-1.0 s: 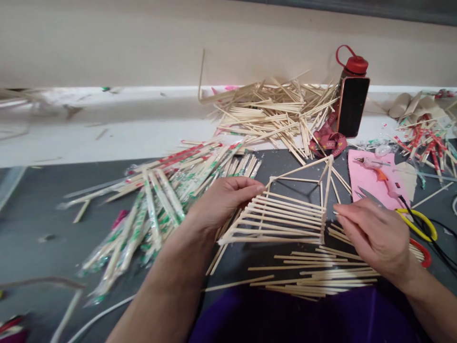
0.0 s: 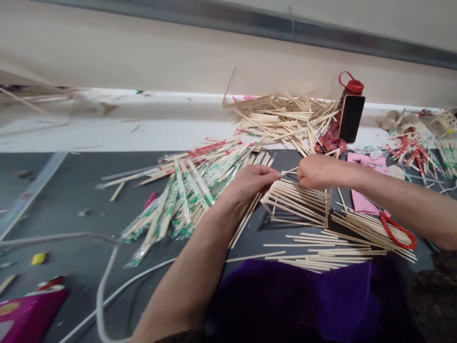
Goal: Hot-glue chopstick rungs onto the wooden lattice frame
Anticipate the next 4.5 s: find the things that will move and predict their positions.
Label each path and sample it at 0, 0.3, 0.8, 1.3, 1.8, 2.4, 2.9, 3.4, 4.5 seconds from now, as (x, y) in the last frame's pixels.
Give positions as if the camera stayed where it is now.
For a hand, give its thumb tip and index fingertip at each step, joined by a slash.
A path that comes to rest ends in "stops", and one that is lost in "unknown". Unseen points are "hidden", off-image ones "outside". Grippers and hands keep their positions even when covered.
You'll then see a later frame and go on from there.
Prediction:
wooden lattice frame: (300, 195) (300, 195) (302, 196) (305, 194) (306, 188) (304, 183) (298, 185) (297, 182) (297, 186)
single wooden chopstick: (303, 187) (302, 186) (320, 162) (343, 131) (363, 137) (362, 164) (338, 181) (330, 189) (331, 194)
left hand: (283, 176)/(281, 181) (283, 176)/(281, 180) (274, 175)/(273, 177) (275, 219)/(274, 213) (271, 191)/(267, 193) (283, 159)/(282, 166) (290, 159)/(286, 165) (290, 159)/(293, 161) (280, 211)/(275, 219)
right hand: (305, 182)/(305, 186) (305, 182)/(304, 187) (312, 154)/(312, 158) (333, 146)/(333, 154) (349, 146)/(356, 158) (346, 178)/(337, 181) (326, 197)/(323, 206) (317, 205)/(319, 216) (317, 210)/(317, 220)

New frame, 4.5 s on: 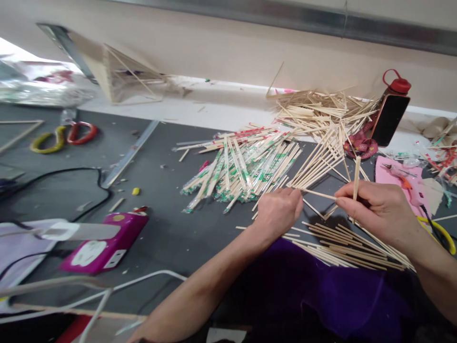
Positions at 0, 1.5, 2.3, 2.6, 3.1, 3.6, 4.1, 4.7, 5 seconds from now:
wooden lattice frame: (321, 176) (327, 175) (322, 186) (323, 185) (322, 183) (321, 181) (326, 179) stops
single wooden chopstick: (356, 188) (353, 167) (357, 179) (357, 180) (358, 181) (357, 180) (373, 220) (316, 241) (312, 238)
left hand: (300, 198)/(294, 204) (310, 190)/(313, 187) (295, 188)/(293, 185) (292, 185)/(293, 186) (291, 183)/(293, 184) (292, 182)/(295, 183) (289, 183)/(291, 185) (317, 246)/(316, 239) (314, 242)/(313, 236)
right hand: (339, 200)/(337, 210) (346, 167)/(342, 169) (348, 179)/(347, 185) (348, 182)/(349, 189) (347, 183)/(348, 190) (348, 181)/(349, 190) (351, 227)/(344, 229) (307, 249)/(299, 247) (304, 248)/(297, 249)

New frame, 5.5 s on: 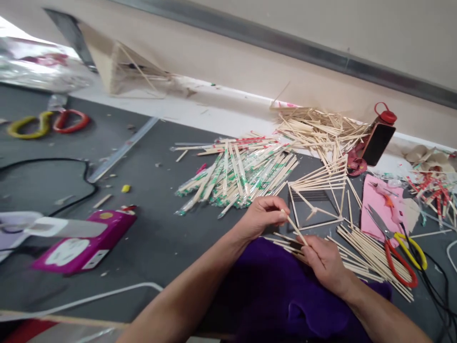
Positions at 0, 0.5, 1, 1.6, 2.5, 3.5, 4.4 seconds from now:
single wooden chopstick: (297, 232) (299, 228) (298, 230) (300, 226) (300, 228) (294, 236) (287, 230)
left hand: (289, 215)/(284, 217) (286, 210)/(292, 210) (282, 207)/(281, 212) (285, 213)/(287, 206) (280, 206)/(281, 207) (294, 243)/(299, 239) (293, 237)/(293, 232)
right hand: (304, 250)/(293, 243) (307, 248)/(297, 242) (304, 248)/(295, 244) (306, 247)/(296, 245) (307, 247)/(299, 242) (307, 253)/(297, 252) (303, 252)/(297, 258)

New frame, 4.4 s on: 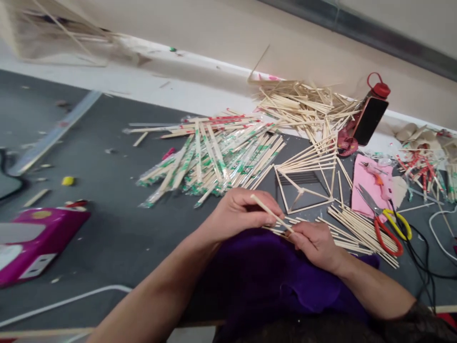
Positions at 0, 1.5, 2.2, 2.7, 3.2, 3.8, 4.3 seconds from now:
single wooden chopstick: (273, 214) (352, 251) (338, 235) (333, 228) (333, 227) (332, 230) (331, 235)
pink hot glue gun: (380, 177) (411, 156) (382, 187) (379, 200) (376, 201) (380, 201) (381, 199)
left hand: (278, 221)/(279, 216) (364, 259)/(349, 255) (348, 236)/(342, 235) (343, 232)/(338, 227) (343, 231)/(337, 227) (341, 232)/(340, 227) (340, 238)/(341, 233)
right hand: (292, 235)/(287, 241) (415, 170)/(401, 171) (389, 206)/(372, 205) (382, 213)/(372, 219) (379, 215)/(376, 227) (382, 216)/(376, 223) (386, 214)/(377, 219)

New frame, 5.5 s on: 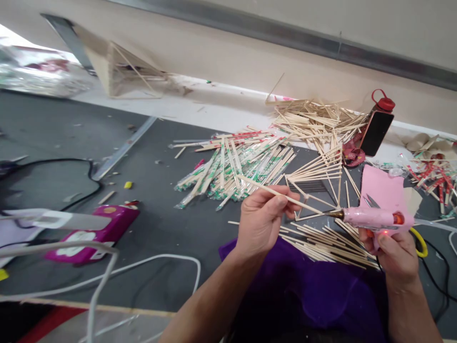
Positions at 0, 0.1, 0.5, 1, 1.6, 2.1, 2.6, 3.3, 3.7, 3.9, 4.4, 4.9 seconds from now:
single wooden chopstick: (281, 195) (281, 195) (281, 196) (281, 194) (280, 195) (287, 195) (290, 194) (289, 196) (296, 201) (315, 205) (295, 195) (331, 162)
pink hot glue gun: (376, 219) (374, 219) (372, 218) (374, 217) (370, 205) (413, 190) (410, 189) (396, 186) (393, 184) (385, 177) stops
left hand: (292, 195)/(286, 193) (291, 196)/(286, 193) (291, 197)/(286, 193) (289, 196)/(285, 192) (283, 194)/(282, 192) (297, 200)/(290, 192) (301, 201)/(292, 192) (298, 199)/(292, 194) (306, 202)/(299, 198) (323, 208)/(315, 203) (324, 210)/(305, 216) (284, 194)/(288, 185)
right hand: (377, 236)/(366, 238) (376, 236)/(366, 237) (373, 234)/(363, 238) (374, 234)/(364, 235) (371, 220)/(361, 227) (416, 197)/(406, 191) (404, 207)/(400, 188) (392, 185)/(390, 185) (394, 187)/(392, 189) (387, 189)/(381, 188) (312, 210)/(312, 217) (332, 176)/(330, 186)

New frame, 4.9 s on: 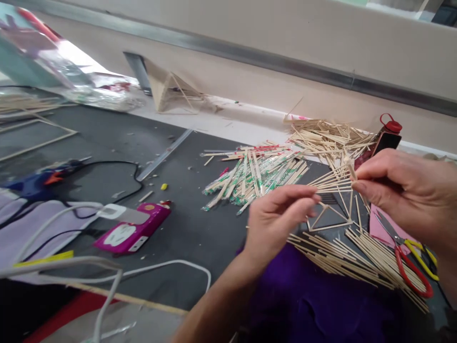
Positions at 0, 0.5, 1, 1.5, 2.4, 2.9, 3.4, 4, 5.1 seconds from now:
single wooden chopstick: (352, 173) (321, 188) (320, 192) (320, 194) (318, 194) (318, 194) (319, 195) (319, 195) (327, 195)
left hand: (311, 198)/(313, 192) (297, 201)/(299, 192) (303, 201)/(304, 193) (303, 199)/(305, 193) stops
right hand: (353, 185)/(351, 193) (327, 187)/(329, 196) (325, 190)/(326, 200) (324, 193)/(321, 199) (324, 191)/(322, 200) (324, 193)/(321, 201) (324, 194)/(322, 201) (322, 192)/(322, 199) (350, 199)/(345, 196)

